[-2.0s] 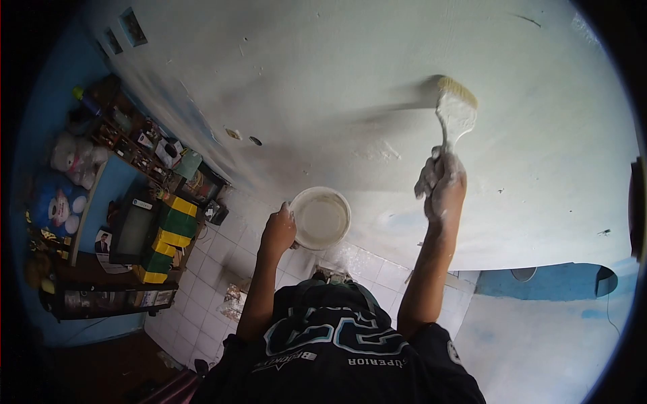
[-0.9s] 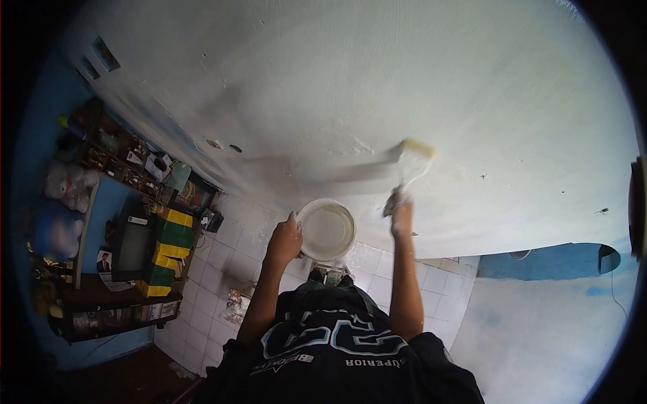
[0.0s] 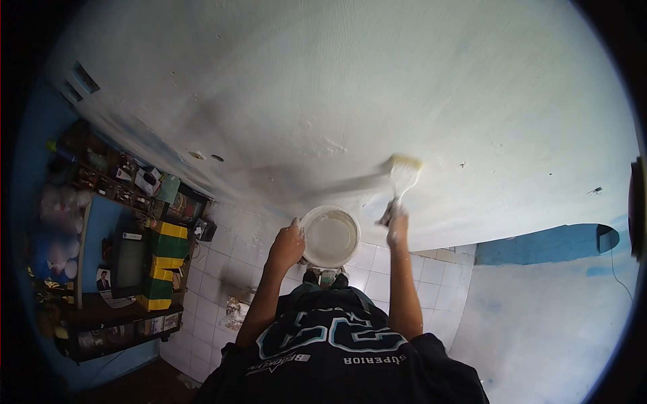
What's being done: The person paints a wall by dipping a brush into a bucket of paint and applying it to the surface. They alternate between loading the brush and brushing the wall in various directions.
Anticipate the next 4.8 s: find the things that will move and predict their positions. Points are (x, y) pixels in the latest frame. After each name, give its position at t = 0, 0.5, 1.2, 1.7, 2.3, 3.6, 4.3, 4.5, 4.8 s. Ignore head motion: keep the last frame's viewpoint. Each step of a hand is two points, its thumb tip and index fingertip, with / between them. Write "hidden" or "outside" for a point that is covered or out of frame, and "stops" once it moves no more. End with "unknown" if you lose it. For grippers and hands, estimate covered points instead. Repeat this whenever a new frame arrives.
wide white paintbrush: (402, 182) (431, 175) (393, 218) (474, 170) (399, 215) (371, 203) (382, 209) (382, 217) (373, 235)
small white paint bucket: (329, 236) (336, 241) (345, 234) (347, 237) (335, 247) (333, 248) (330, 246) stops
left hand: (302, 233)/(299, 222) (311, 236)/(307, 227) (317, 229)/(312, 218) (320, 230)/(316, 219) (310, 243)/(304, 234) (309, 244)/(304, 235) (305, 244)/(299, 233) stops
right hand: (398, 199)/(388, 209) (439, 196)/(426, 203) (393, 225)/(388, 233) (465, 193)/(450, 199) (398, 220)/(395, 225) (371, 209)/(368, 215) (384, 222)/(378, 232) (388, 231)/(386, 245) (387, 253)/(391, 258)

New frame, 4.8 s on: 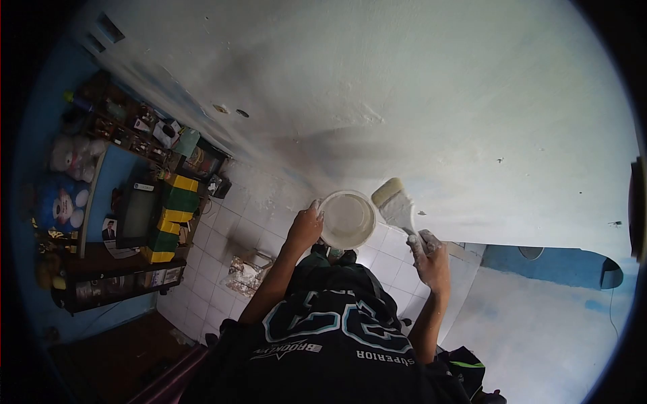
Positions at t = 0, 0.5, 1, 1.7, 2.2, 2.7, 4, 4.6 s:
wide white paintbrush: (401, 214) (384, 226) (377, 227) (357, 230) (354, 229) (382, 199) outside (327, 142)
small white paint bucket: (347, 219) (351, 222) (356, 223) (360, 222) (358, 218) (336, 203) (309, 209) (284, 201)
left hand: (322, 214)/(319, 202) (329, 219)/(325, 204) (332, 220)/(329, 207) (338, 223)/(334, 205) (334, 222)/(328, 205) (311, 207)/(305, 194) (286, 212)/(283, 199) (262, 208)/(258, 196)
right hand: (413, 237)/(415, 242) (402, 243)/(408, 242) (395, 243)/(400, 243) (368, 236)/(370, 236) (362, 236)/(366, 238) (405, 224)/(395, 221) outside (326, 141)/(319, 150)

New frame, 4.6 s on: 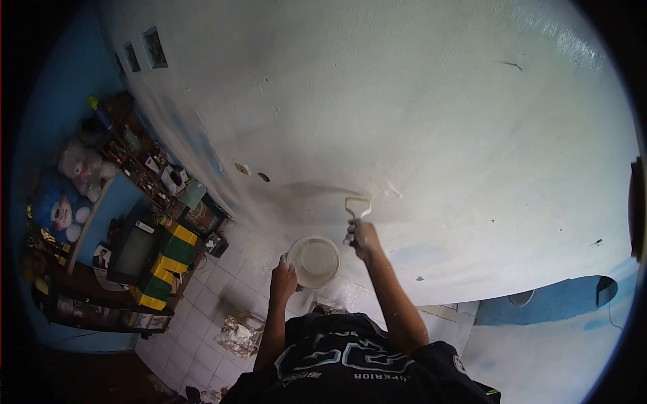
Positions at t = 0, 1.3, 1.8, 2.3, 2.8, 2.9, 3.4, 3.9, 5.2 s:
wide white paintbrush: (358, 212) (379, 195) (399, 159) (381, 214) (452, 110) (433, 141) (360, 228) (346, 39) (364, 203)
small white paint bucket: (313, 262) (315, 270) (324, 271) (320, 275) (330, 272) (329, 272) (317, 280) (301, 271) (317, 259)
left hand: (293, 266)/(289, 256) (294, 274)/(291, 263) (303, 273)/(300, 262) (300, 276)/(297, 264) (307, 273)/(306, 260) (307, 273)/(305, 260) (293, 283)/(291, 269) (280, 276)/(277, 264) (295, 262)/(291, 249)
right hand: (357, 211)/(350, 219) (376, 204)/(369, 210) (387, 181)/(376, 189) (378, 220)/(372, 220) (449, 140)/(429, 144) (420, 169)/(405, 174) (357, 232)/(353, 237) (361, 55)/(347, 61) (374, 219)/(367, 227)

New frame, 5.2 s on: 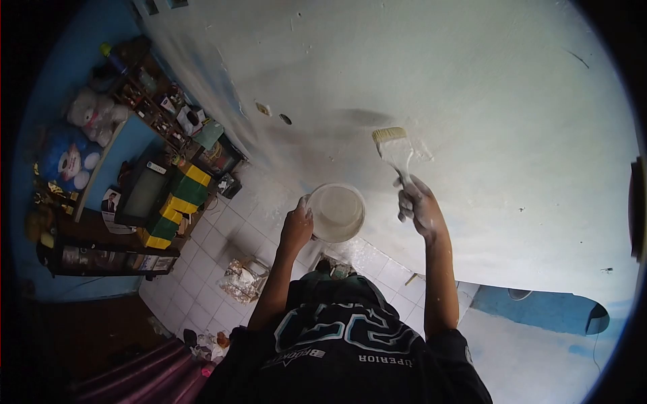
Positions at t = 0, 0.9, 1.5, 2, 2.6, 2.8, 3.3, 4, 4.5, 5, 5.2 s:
wide white paintbrush: (398, 160) (380, 203) (380, 208) (350, 217) (336, 223) (336, 222) (407, 202) (458, 224) (493, 209) (473, 212) (449, 228)
small white paint bucket: (336, 212) (338, 221) (340, 219) (345, 218) (343, 214) (341, 215) (360, 197) (378, 217) (395, 226) (419, 237) (409, 243)
left hand: (311, 212)/(308, 198) (315, 217)/(311, 205) (318, 216)/(314, 203) (323, 218)/(319, 202) (320, 219)/(314, 202) (317, 217)/(312, 201) (336, 195)/(335, 182) (355, 212)/(354, 199) (375, 217)/(375, 205) (403, 226)/(402, 215) (394, 231)/(392, 220)
right hand: (407, 179)/(398, 186) (397, 214)/(395, 223) (395, 222)/(394, 224) (362, 223)/(364, 223) (346, 228)/(347, 227) (347, 226)/(349, 227) (422, 220)/(416, 219) (448, 234)/(441, 234) (492, 225)/(483, 226) (466, 225)/(457, 231) (447, 239)/(440, 243)

